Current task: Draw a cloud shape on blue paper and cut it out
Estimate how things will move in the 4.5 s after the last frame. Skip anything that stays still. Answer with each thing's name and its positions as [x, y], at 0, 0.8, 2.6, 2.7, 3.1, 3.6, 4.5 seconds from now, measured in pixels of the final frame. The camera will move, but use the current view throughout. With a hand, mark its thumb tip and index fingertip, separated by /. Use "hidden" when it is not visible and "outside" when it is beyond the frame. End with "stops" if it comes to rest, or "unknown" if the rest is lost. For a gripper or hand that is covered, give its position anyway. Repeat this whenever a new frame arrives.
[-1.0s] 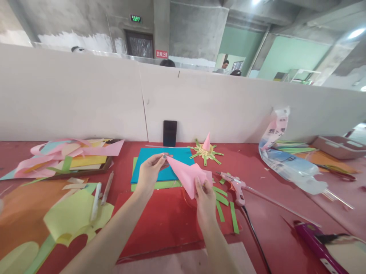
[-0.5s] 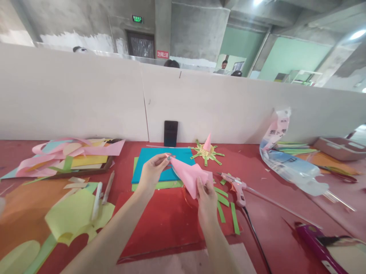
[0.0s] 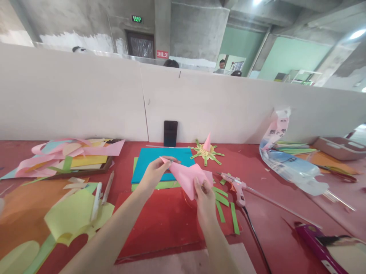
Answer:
pink paper cone: [186, 175] [185, 176] [183, 175] [183, 175] [183, 175] [177, 169] [162, 155]
left hand: [172, 159]/[176, 161] [173, 158]/[173, 163] [183, 172]/[180, 170] [183, 172]/[181, 170] [188, 177]/[184, 173] [181, 168]/[178, 166] [167, 156]/[164, 152]

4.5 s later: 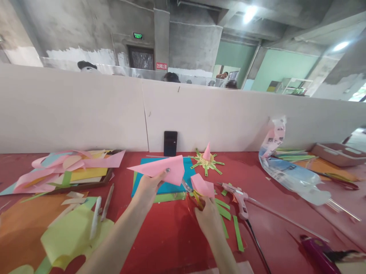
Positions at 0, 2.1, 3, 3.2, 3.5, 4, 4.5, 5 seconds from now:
pink paper cone: [163, 168] [160, 167] [160, 168] [161, 167] [160, 168] [171, 173] [185, 188] [185, 189]
scissors with red and yellow handles: [194, 196] hidden [187, 206] [187, 206] [193, 202] [202, 197] [217, 194] [213, 195]
left hand: [168, 169]/[165, 165] [165, 166]/[161, 162] [167, 167]/[163, 164] [166, 167]/[162, 162] [166, 167]/[163, 164] [178, 174]/[175, 170] [191, 188]/[189, 186] [181, 179]/[185, 181]

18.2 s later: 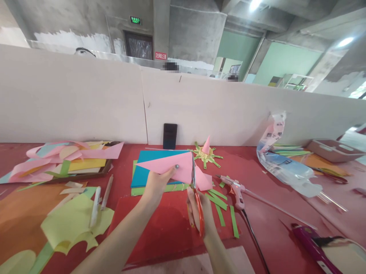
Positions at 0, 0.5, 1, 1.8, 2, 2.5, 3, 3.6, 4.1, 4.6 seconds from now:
pink paper cone: [170, 165] [172, 161] [175, 168] [186, 181] [186, 181] [173, 179] [172, 177] [172, 176] [173, 176] [174, 170]
scissors with red and yellow handles: hidden [199, 180] [195, 190] stops
left hand: [178, 165]/[174, 162] [174, 164]/[174, 160] [172, 167]/[175, 166] [178, 176]/[185, 175] [183, 181]/[188, 178] [171, 174]/[173, 167] [165, 170]/[166, 167] [165, 169]/[166, 168] [165, 168]/[166, 167] [163, 167]/[163, 164]

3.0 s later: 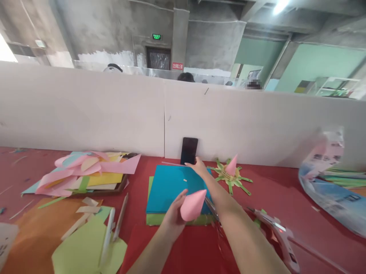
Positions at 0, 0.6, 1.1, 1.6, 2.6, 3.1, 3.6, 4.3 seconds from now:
pink paper cone: [193, 205] [193, 204] [194, 204] [196, 197] [198, 186] [196, 187] [194, 187] [190, 186]
left hand: [185, 196]/[185, 189] [185, 195]/[185, 190] [186, 194]/[186, 190] [184, 194]/[183, 188] [184, 195]/[179, 194] [196, 203]/[193, 194] [187, 195]/[190, 193] [178, 196]/[171, 184]
right hand: [187, 163]/[192, 159] [186, 161]/[190, 160] [186, 161]/[189, 157] [215, 172]/[210, 172] [202, 189]/[193, 182] [206, 189]/[187, 186] [198, 189]/[193, 183] [186, 196]/[192, 183]

